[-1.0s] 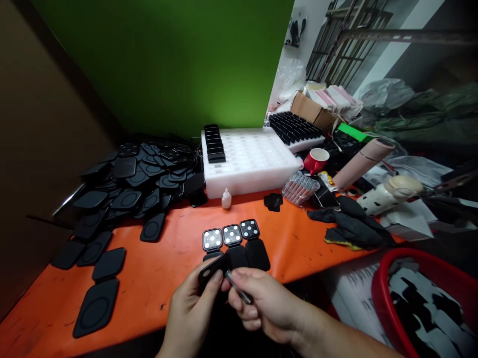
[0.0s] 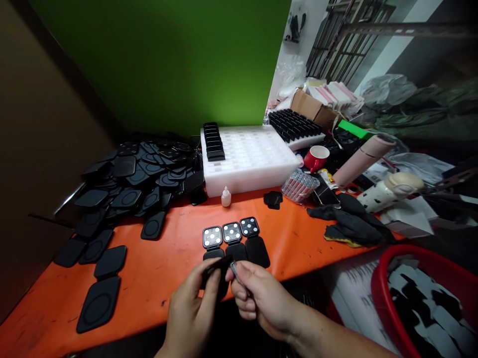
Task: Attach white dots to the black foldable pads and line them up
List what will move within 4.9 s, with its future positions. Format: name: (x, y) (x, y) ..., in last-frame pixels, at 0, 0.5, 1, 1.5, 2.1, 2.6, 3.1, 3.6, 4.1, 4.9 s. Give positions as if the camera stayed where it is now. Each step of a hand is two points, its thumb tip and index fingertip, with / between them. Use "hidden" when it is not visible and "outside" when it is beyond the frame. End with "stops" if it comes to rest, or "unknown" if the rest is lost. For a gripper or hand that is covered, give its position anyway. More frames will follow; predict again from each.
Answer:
black foldable pad: (217, 273) (221, 285) (214, 268) (223, 289) (205, 277) (209, 287) (193, 289) (190, 260) stops
black foldable pad: (102, 289) (102, 289) (102, 289) (102, 289) (102, 289) (102, 289) (102, 289) (102, 289) (110, 277) (228, 266)
silver stack of small dot magnets: (235, 271) (239, 273) (243, 276) (238, 279) (231, 282) (231, 292) (227, 287) (254, 274) (254, 262) (256, 234)
left hand: (216, 274)/(217, 260) (216, 308)/(235, 284) (216, 266)/(217, 253) (217, 308)/(229, 279) (215, 275)/(218, 269) (212, 293)/(217, 275) (191, 291)/(196, 274) (199, 230)/(201, 224) (122, 287)/(95, 281) (221, 267)/(227, 259)
right hand: (239, 266)/(232, 283) (235, 271)/(241, 286) (240, 259)/(232, 274) (230, 275)/(233, 293) (228, 268)/(222, 286) (224, 270)/(223, 289) (222, 268)/(222, 290) (247, 255)/(245, 272) (251, 245)/(243, 259) (249, 234)/(253, 243)

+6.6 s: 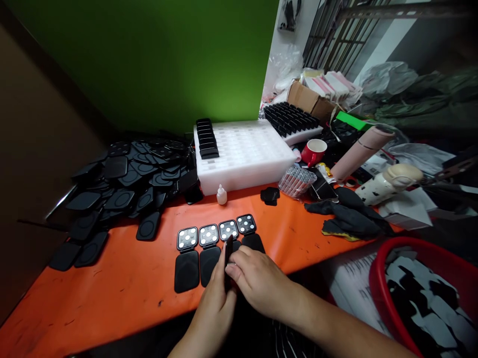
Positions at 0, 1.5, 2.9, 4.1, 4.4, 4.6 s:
black foldable pad: (228, 264) (226, 281) (238, 308) (251, 292) (258, 282) (250, 261)
silver stack of small dot magnets: hidden (237, 250) hidden hidden (276, 278) (274, 274)
left hand: (232, 281)/(226, 249) (228, 303)/(225, 257) (226, 324)/(247, 283) (246, 308)/(263, 285) (255, 287)/(265, 267) (253, 255)/(255, 249)
right hand: (230, 266)/(233, 271) (236, 257)/(232, 268) (244, 282)/(243, 306) (260, 271)/(262, 288) (272, 262)/(273, 279) (266, 277)/(267, 276)

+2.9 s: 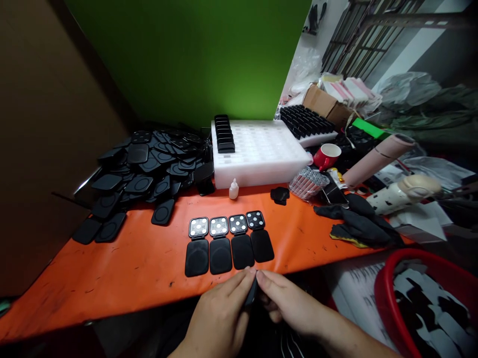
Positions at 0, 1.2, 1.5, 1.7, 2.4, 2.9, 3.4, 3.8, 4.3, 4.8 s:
black foldable pad: (197, 248) (197, 248) (197, 248) (197, 248) (197, 248) (201, 243) (201, 238) (200, 237) (194, 246) (197, 245)
black foldable pad: (251, 291) (265, 279) (272, 271) (263, 251) (278, 233) stops
silver stack of small dot magnets: hidden hidden (286, 270) (284, 267) (292, 227) (301, 227) (303, 228) (303, 229) (300, 228) (302, 223)
left hand: (236, 307)/(259, 271) (257, 294)/(277, 272) (267, 275)/(278, 258) (265, 246)/(266, 242) (264, 267)/(268, 243) (208, 249)/(187, 232) (208, 241)/(198, 238) (189, 234)/(200, 231) (192, 242)/(184, 231) (171, 213)/(159, 201)
right hand: (257, 269)/(253, 292) (271, 262)/(273, 278) (283, 255)/(284, 271) (277, 269)/(277, 268) (286, 224)/(286, 227) (293, 223)/(291, 226) (297, 223)/(294, 226) (295, 225)/(293, 227) (292, 226)/(292, 228) (299, 224)/(296, 221)

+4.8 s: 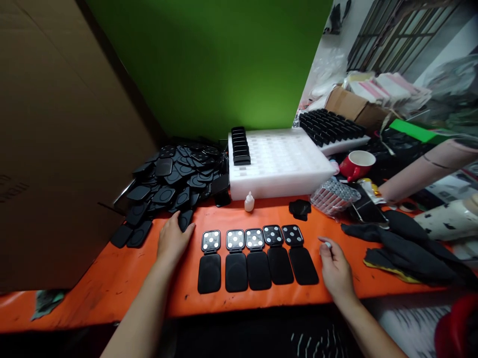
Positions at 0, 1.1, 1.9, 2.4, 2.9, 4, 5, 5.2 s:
black foldable pad: (184, 219) (246, 264) (245, 260) (252, 266) (256, 273) (253, 276) (255, 296) (256, 294)
silver stack of small dot magnets: (327, 245) (285, 256) (272, 306) (274, 281) (277, 281) (270, 271) (269, 269) (268, 266)
left hand: (190, 224)/(179, 212) (224, 245)/(254, 245) (234, 247)/(256, 247) (260, 271)/(242, 242) (266, 282)/(266, 264) (265, 276)/(268, 273) (267, 279)/(270, 274) (266, 274)/(268, 273)
right hand: (323, 246)/(319, 241) (285, 259)/(279, 256) (275, 309)/(265, 314) (279, 292)/(267, 270) (283, 293)/(268, 267) (273, 277)/(265, 256) (280, 268)/(275, 267) (306, 272)/(303, 277)

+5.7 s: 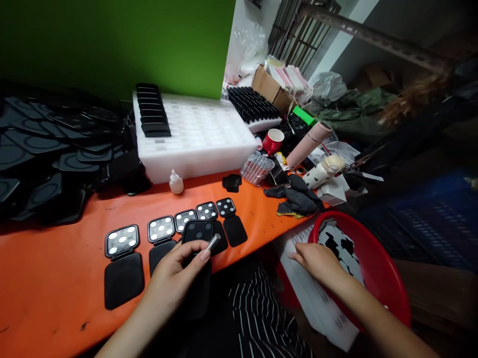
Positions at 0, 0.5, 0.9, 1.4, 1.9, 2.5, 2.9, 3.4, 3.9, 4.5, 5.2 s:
black foldable pad: (197, 267) (194, 280) (190, 264) (198, 259) (190, 253) (194, 260) (194, 262) (197, 258) (194, 256) (184, 263) (203, 279)
silver stack of small dot magnets: (213, 243) (212, 259) (209, 243) (204, 244) (194, 249) (198, 243) (201, 245) (202, 259) (195, 260) (201, 251) hidden
left hand: (209, 252)/(211, 248) (203, 263)/(199, 240) (197, 256)/(199, 240) (201, 266)/(195, 233) (199, 259)/(187, 236) (205, 266)/(192, 237) (202, 269)/(192, 237) (203, 266)/(199, 237) (198, 267)/(191, 235) (189, 260)/(197, 248) (197, 290)/(210, 255)
right hand: (292, 251)/(297, 258) (211, 258)/(210, 260) (207, 248)/(201, 241) (193, 259)/(202, 251) (196, 244)/(196, 256) (203, 245)/(202, 246) (202, 250)/(203, 250) (188, 262)/(200, 265) (193, 264)/(199, 266) (207, 245)/(203, 262) (211, 254)/(216, 269)

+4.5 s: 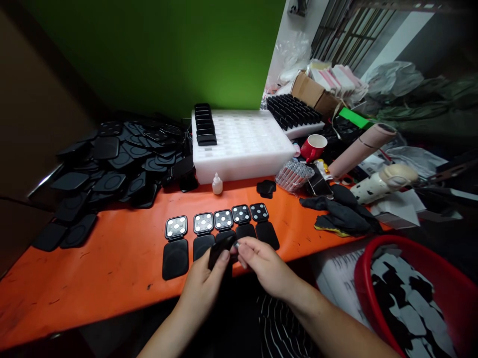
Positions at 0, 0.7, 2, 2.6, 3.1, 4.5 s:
black foldable pad: (223, 255) (238, 271) (222, 251) (253, 274) (256, 262) (281, 225)
silver stack of small dot magnets: (238, 247) hidden (240, 256) (282, 270) (311, 279) (307, 196)
left hand: (227, 253)/(233, 244) (232, 282)/(245, 252) (225, 244)/(227, 243) (242, 286)/(263, 269) (263, 254)/(261, 245) (287, 258)/(289, 233)
right hand: (243, 242)/(239, 258) (246, 251)/(250, 267) (244, 249)/(234, 265) (264, 252)/(259, 266) (310, 266)/(303, 275) (305, 197)/(300, 193)

